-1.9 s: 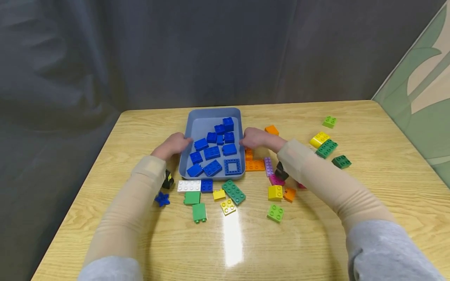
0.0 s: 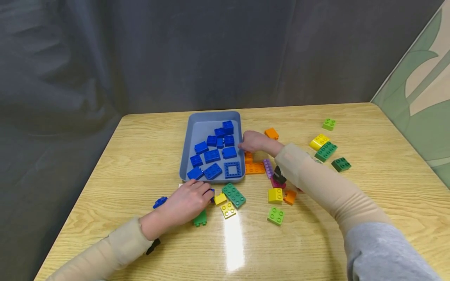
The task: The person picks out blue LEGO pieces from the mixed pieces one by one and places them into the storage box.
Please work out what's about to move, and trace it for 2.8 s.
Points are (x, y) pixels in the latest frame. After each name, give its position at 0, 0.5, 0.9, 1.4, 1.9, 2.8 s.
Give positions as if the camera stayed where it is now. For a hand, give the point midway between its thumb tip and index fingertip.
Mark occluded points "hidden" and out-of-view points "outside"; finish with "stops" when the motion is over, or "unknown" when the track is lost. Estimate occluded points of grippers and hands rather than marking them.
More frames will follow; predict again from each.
blue square LEGO brick: (212, 194) (211, 195) (210, 195) (208, 186) (206, 154) (200, 125)
left hand: (216, 198) (218, 197) (217, 196) (215, 186) (215, 155) (207, 126)

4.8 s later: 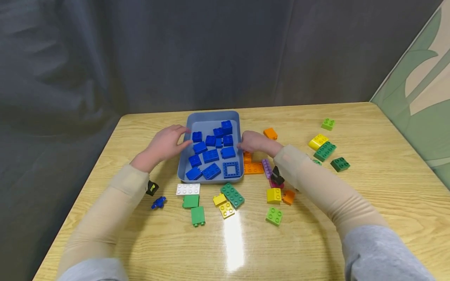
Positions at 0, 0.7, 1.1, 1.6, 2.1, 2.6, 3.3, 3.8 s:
blue flower-shaped LEGO piece: (159, 203) (159, 203) (159, 203) (158, 203) (158, 201) (160, 188) (182, 144) (201, 124)
left hand: (195, 138) (172, 174) (171, 195) (168, 203) (167, 202) (169, 189) (191, 146) (210, 126)

